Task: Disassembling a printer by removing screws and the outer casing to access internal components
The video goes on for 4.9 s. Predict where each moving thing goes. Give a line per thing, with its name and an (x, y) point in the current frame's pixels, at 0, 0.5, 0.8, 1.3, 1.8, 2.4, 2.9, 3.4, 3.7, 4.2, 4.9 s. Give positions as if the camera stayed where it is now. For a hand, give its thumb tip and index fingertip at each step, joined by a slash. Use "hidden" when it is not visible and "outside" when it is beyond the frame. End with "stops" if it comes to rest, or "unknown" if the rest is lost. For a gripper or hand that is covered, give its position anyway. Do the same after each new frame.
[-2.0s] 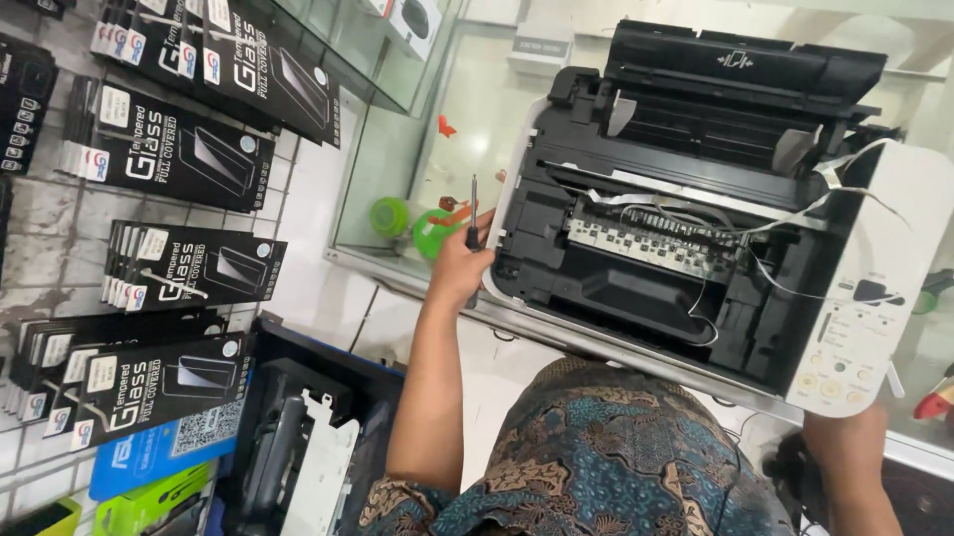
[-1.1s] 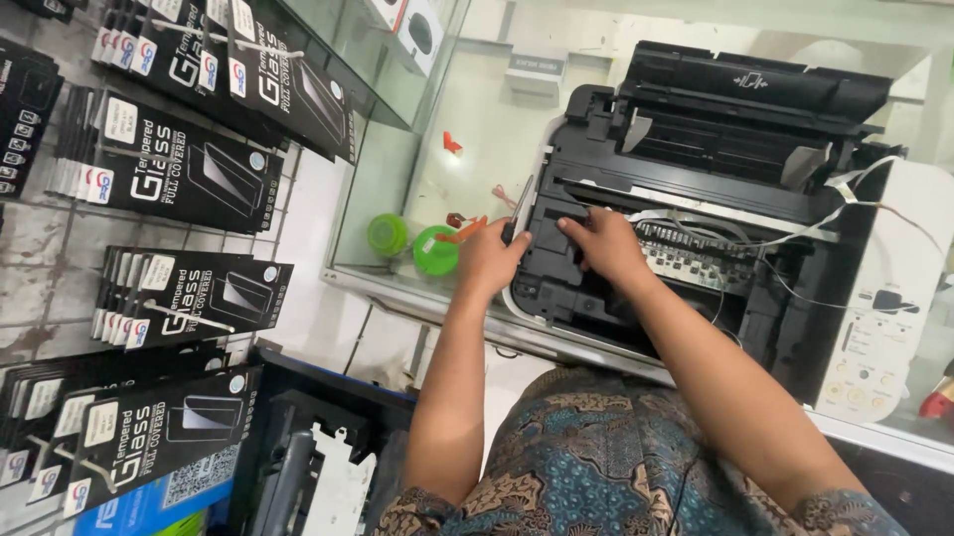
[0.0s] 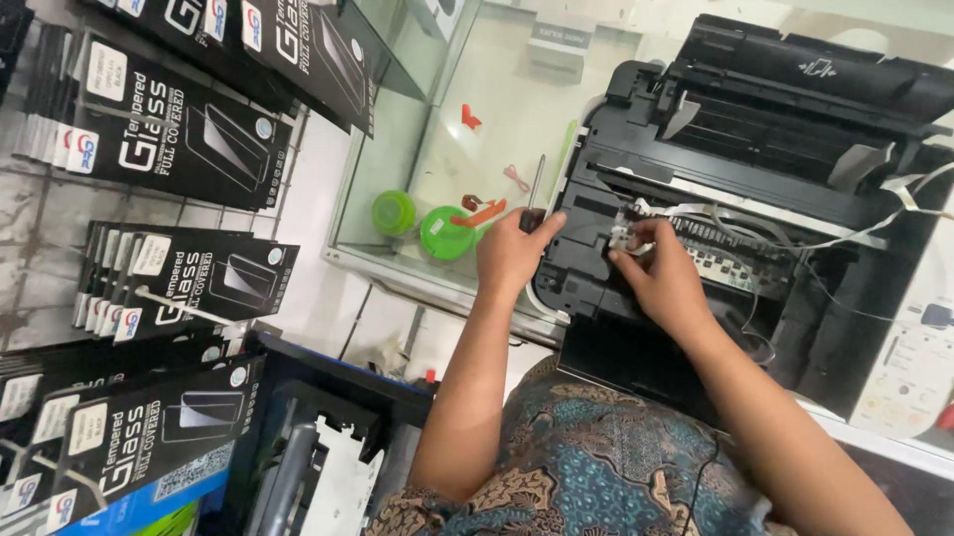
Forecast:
dark-handled screwdriver: (531, 211) (490, 222) (494, 277) (618, 262) (562, 267) (563, 274) (548, 294) (559, 295) (561, 295) (563, 291) (562, 299)
left hand: (561, 213)/(543, 219) (487, 217)/(505, 225) (495, 273)/(506, 259) (512, 278)/(516, 271) (533, 296)/(533, 264) (529, 295)/(530, 265) (515, 282)/(519, 252) (545, 310)/(556, 295) (568, 311)/(536, 303) (564, 317)/(559, 281) (585, 312)/(536, 297)
right hand: (611, 259)/(631, 235) (621, 296)/(624, 281) (601, 339)/(610, 294) (630, 274)/(629, 231) (561, 272)/(561, 237) (566, 282)/(561, 248) (544, 305)/(535, 271) (554, 308)/(544, 290) (571, 309)/(546, 278) (563, 304)/(547, 272) (566, 310)/(568, 288)

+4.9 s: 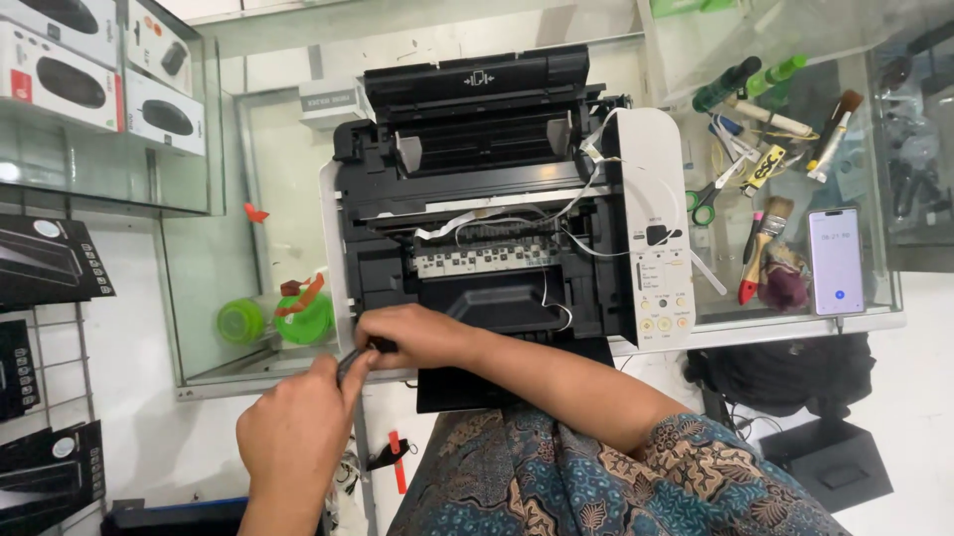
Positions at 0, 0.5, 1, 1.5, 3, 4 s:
dark-handled screwdriver: (355, 359) (347, 345) (345, 354) (353, 351) (353, 350) (335, 328)
left hand: (371, 364)/(325, 370) (362, 372)/(320, 341) (346, 369)/(327, 348) (357, 370)/(323, 345) (356, 367)/(315, 328) (318, 354)/(304, 329)
right hand: (369, 365)/(362, 344) (359, 358)/(340, 342) (350, 368)/(339, 354) (357, 367)/(338, 343) (362, 353)/(351, 343) (373, 325)/(343, 319)

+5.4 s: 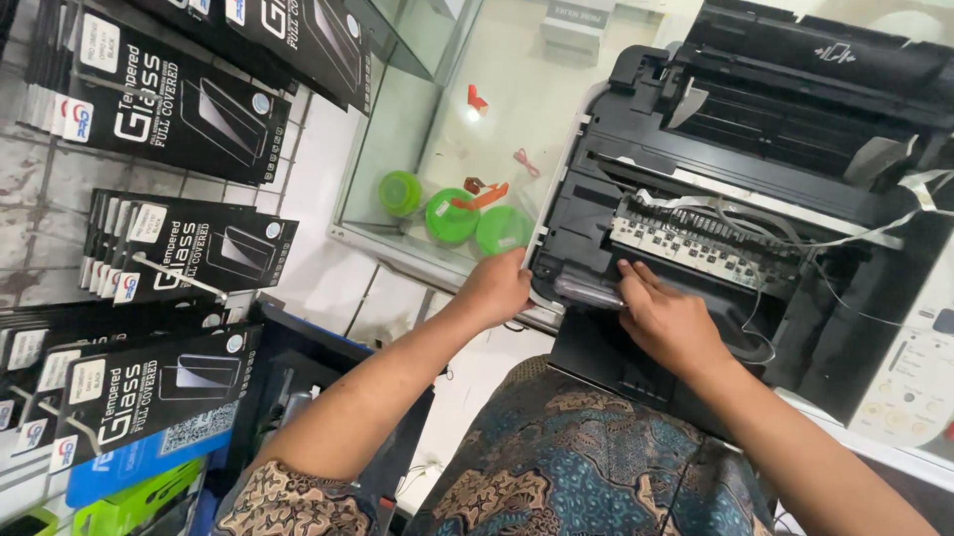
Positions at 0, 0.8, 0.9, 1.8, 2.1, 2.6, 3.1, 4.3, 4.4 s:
black and white printer: (753, 220) (753, 220) (753, 220) (740, 241) (749, 234) (744, 224) (748, 227) (740, 234) (738, 234)
dark-handled screwdriver: (581, 290) (679, 339) (716, 349) (518, 310) (510, 301) (516, 291) (519, 291) (523, 252) (519, 252)
left hand: (532, 275)/(527, 280) (536, 264)/(516, 271) (537, 235)/(507, 244) (551, 307)/(538, 322) (542, 291)/(527, 300) (543, 304)/(539, 310) (539, 302)/(534, 307) (530, 251)/(522, 253) (530, 250)/(521, 254)
right hand: (621, 316)/(629, 298) (663, 355)/(685, 347) (691, 371)/(714, 369) (715, 427)/(699, 407) (633, 353)/(636, 307) (633, 306)/(596, 269) (635, 319)/(596, 270) stops

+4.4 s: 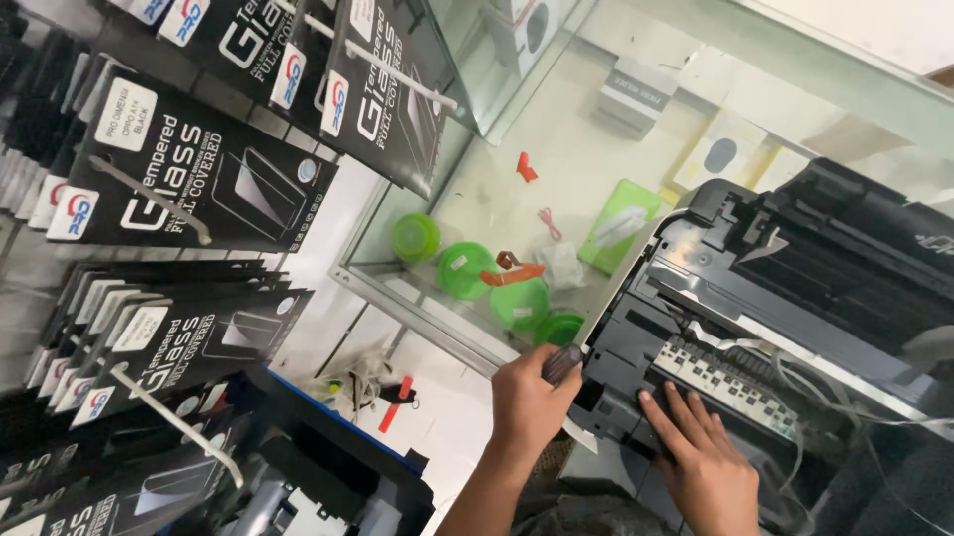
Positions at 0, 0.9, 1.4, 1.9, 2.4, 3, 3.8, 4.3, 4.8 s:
black and white printer: (778, 372) (799, 373) (806, 372) (813, 382) (817, 382) (816, 383) (815, 389) (806, 389) (784, 379)
dark-handled screwdriver: (560, 365) (614, 243) (609, 246) (674, 207) (647, 193) (649, 191) (660, 193) (660, 196) (664, 199)
left hand: (573, 365)/(562, 367) (626, 255)/(612, 263) (628, 253)/(611, 257) (670, 223)/(655, 213) (663, 208)/(633, 208) (669, 202)/(637, 211) (675, 207)/(643, 207) (677, 209)/(643, 214) (678, 209)/(647, 223)
right hand: (664, 449)/(642, 393) (716, 320)/(751, 282) (721, 323)/(754, 281) (737, 276)/(746, 291) (741, 283)/(750, 292) (730, 309)/(755, 290) (719, 328)/(757, 290) (736, 306)/(755, 282) (929, 235)/outside

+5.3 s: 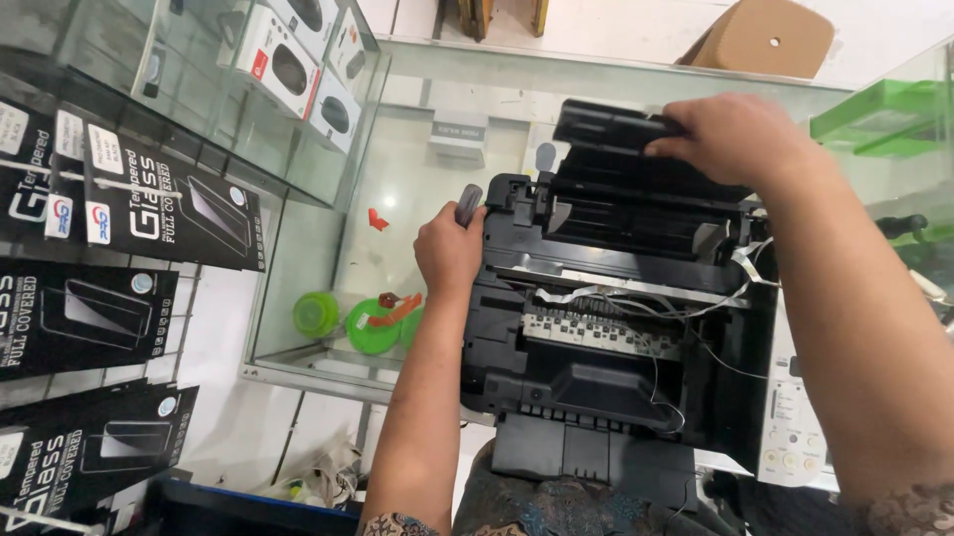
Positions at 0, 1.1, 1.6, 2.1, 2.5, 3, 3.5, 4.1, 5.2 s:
black and white printer: (629, 310) (623, 308) (619, 307) (631, 313) (636, 313) (637, 300) (634, 297) (647, 298) (655, 299)
right hand: (648, 148)/(688, 140) (620, 192)/(637, 187) (617, 180)/(632, 170) (725, 210)/(732, 200) (719, 193)/(721, 182) (719, 173)/(756, 188) (714, 164)/(748, 180) (713, 180)/(758, 183) (520, 224)/(527, 222)

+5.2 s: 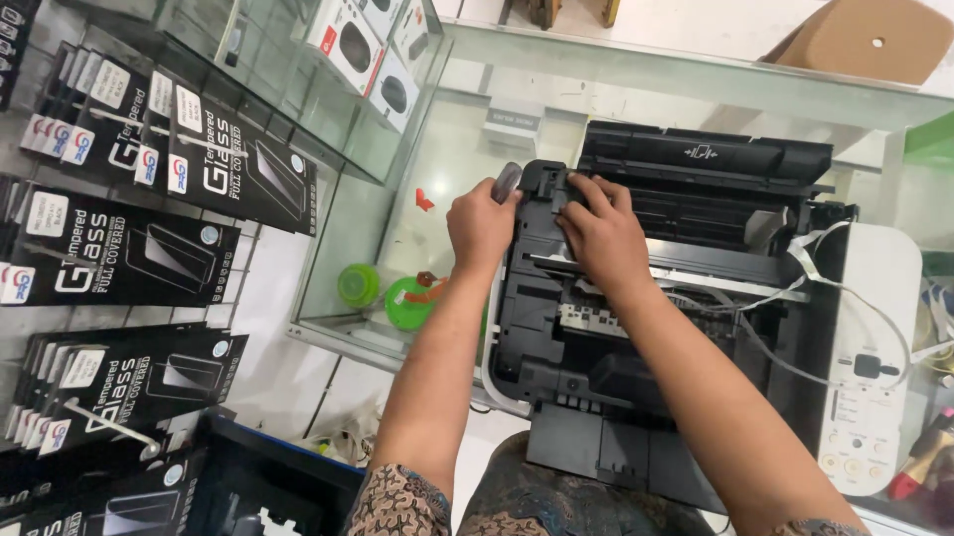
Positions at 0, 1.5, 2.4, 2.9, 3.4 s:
black and white printer: (693, 305) (676, 312) stops
right hand: (559, 216)/(566, 215) (588, 261)/(611, 238) (785, 398)/(931, 368) (793, 444)/(905, 411) (797, 445)/(900, 432)

